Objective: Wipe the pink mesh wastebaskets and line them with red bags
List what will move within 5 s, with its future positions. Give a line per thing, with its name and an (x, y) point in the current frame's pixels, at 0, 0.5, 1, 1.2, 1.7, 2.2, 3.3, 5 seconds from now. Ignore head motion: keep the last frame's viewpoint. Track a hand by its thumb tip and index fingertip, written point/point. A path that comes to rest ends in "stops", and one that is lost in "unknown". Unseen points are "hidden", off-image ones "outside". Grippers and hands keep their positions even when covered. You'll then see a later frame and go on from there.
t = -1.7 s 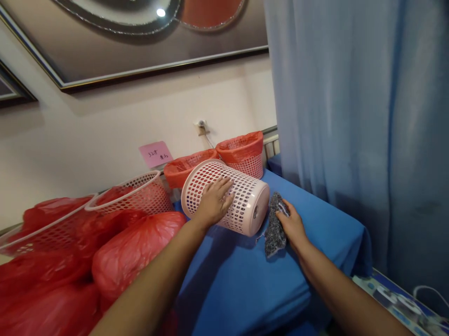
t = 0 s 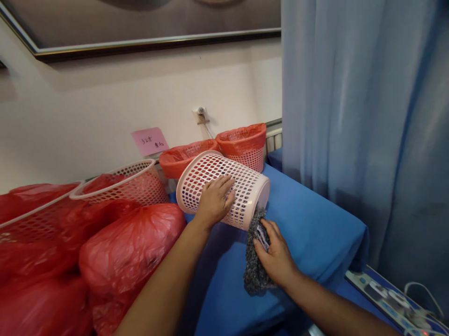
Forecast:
gray cleaning cloth: (255, 256) (256, 246) (265, 233) (265, 219) (266, 216) (260, 250) (253, 231) (267, 233)
right hand: (258, 240)/(258, 221) (260, 227)/(262, 211) (264, 212)/(263, 201) (266, 206)/(270, 189) (267, 201)/(270, 189) (260, 228)/(258, 216) (257, 226)/(261, 206) (263, 216)/(260, 218)

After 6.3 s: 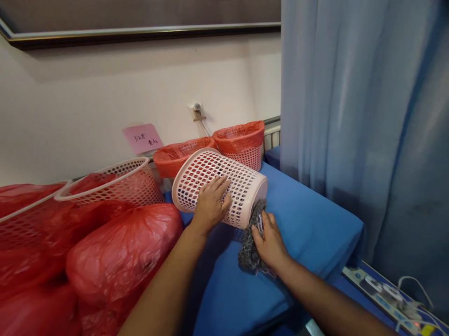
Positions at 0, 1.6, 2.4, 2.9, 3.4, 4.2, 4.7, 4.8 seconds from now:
pink mesh wastebasket: (220, 188) (218, 188) (218, 186) (218, 187) (218, 187) (218, 189) (229, 190) (215, 185)
gray cleaning cloth: (251, 242) hidden (254, 249) (256, 231) (258, 231) (269, 231) (282, 223) (285, 221)
left hand: (229, 194)/(232, 181) (229, 194)/(231, 182) (227, 195)/(230, 182) (227, 196)/(230, 183) (228, 195)/(230, 182) (210, 189)/(205, 172) (207, 212)/(209, 204) (220, 228)/(228, 223)

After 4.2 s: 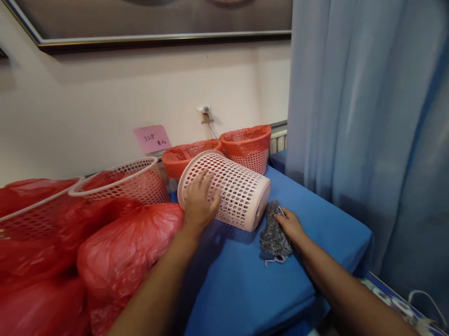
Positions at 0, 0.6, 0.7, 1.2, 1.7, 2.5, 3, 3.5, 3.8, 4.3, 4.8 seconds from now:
pink mesh wastebasket: (226, 189) (237, 191) (225, 185) (264, 208) (266, 208) (252, 200) (242, 203) (242, 201) (243, 200) (240, 199) (236, 202)
gray cleaning cloth: (274, 234) (288, 226) (291, 225) (271, 239) (267, 236) (277, 215) (266, 215) (269, 209) (243, 233) stops
left hand: (217, 189)/(214, 172) (217, 212)/(218, 205) (229, 228)/(236, 223) (258, 258)/(254, 256) (246, 259)/(240, 244) (234, 239)/(231, 238) (220, 238)/(221, 239) (228, 243)/(228, 245) (235, 248)/(238, 241) (237, 250)/(240, 242) (241, 255)/(245, 247)
right hand: (273, 215)/(271, 211) (293, 207)/(292, 205) (299, 207)/(298, 205) (284, 258)/(273, 238) (272, 249)/(265, 233) (277, 231)/(267, 221) (267, 231)/(258, 221) (271, 225)/(260, 218) (253, 249)/(238, 240) (257, 246)/(242, 238) (258, 245)/(245, 236)

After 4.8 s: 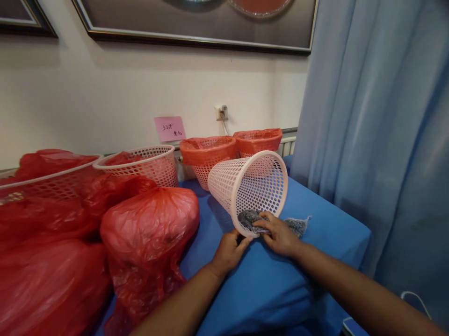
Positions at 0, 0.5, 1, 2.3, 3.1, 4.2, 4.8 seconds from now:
pink mesh wastebasket: (249, 190) (246, 192) (245, 192) (244, 191) (246, 190) (257, 189) (259, 188)
gray cleaning cloth: (254, 220) (262, 214) (283, 186) (264, 212) (260, 222) (267, 213) (263, 214)
right hand: (265, 233)/(253, 224) (272, 225)/(261, 216) (286, 189)/(288, 177) (270, 227)/(264, 214) (277, 238)/(261, 222) (281, 232)/(267, 215) (275, 233)/(264, 218)

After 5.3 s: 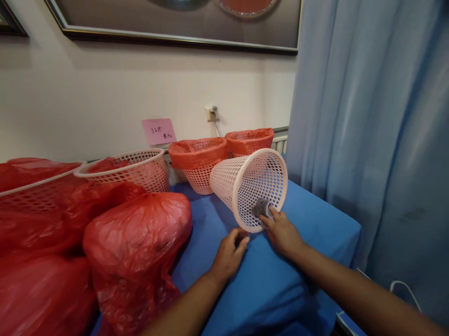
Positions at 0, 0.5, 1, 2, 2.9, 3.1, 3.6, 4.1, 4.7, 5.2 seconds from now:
gray cleaning cloth: (262, 209) (270, 201) (268, 203) (256, 220) (274, 199) (256, 218) (272, 197) (254, 226) (261, 211) (252, 226)
left hand: (248, 237)/(249, 234) (245, 234)/(246, 235) (246, 235)/(248, 229) (250, 239)/(255, 233) (240, 232)/(240, 235) (250, 241)/(253, 237) (237, 233)/(239, 236) (247, 239)/(250, 232) (251, 242)/(251, 235) (243, 233)/(244, 228)
right hand: (271, 226)/(261, 215) (277, 219)/(267, 209) (277, 218)/(265, 205) (270, 232)/(258, 225) (282, 215)/(272, 205) (268, 234)/(256, 220) (280, 215)/(269, 208) (263, 239)/(251, 224) (271, 228)/(261, 215) (264, 238)/(250, 226)

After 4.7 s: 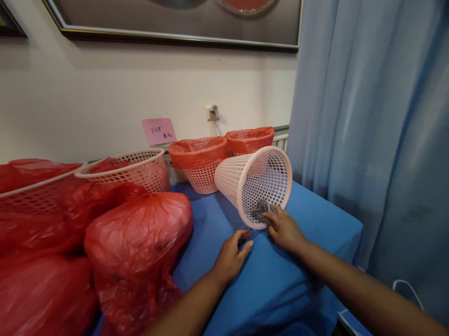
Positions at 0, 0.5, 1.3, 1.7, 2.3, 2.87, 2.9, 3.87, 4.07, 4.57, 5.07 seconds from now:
pink mesh wastebasket: (255, 186) (251, 191) (252, 191) (252, 191) (248, 193) (248, 194) (248, 193) (246, 185) (246, 183) (241, 194) (250, 192)
gray cleaning cloth: (261, 211) (252, 225) (255, 221) (273, 204) (266, 206) (273, 203) (273, 198) (211, 239) (211, 211) (285, 207) (265, 258)
left hand: (251, 242)/(251, 235) (243, 233)/(245, 228) (238, 231)/(238, 231) (238, 232)/(237, 230) (235, 232)/(236, 235) (237, 232)/(240, 234) (237, 232)/(240, 234) unknown
right hand: (271, 227)/(262, 215) (264, 238)/(251, 225) (269, 233)/(256, 223) (283, 216)/(273, 207) (277, 219)/(266, 212) (283, 208)/(273, 203) (283, 204)/(274, 197) (235, 251)/(218, 248) (225, 223)/(213, 218) (280, 201)/(280, 199) (254, 250)/(252, 253)

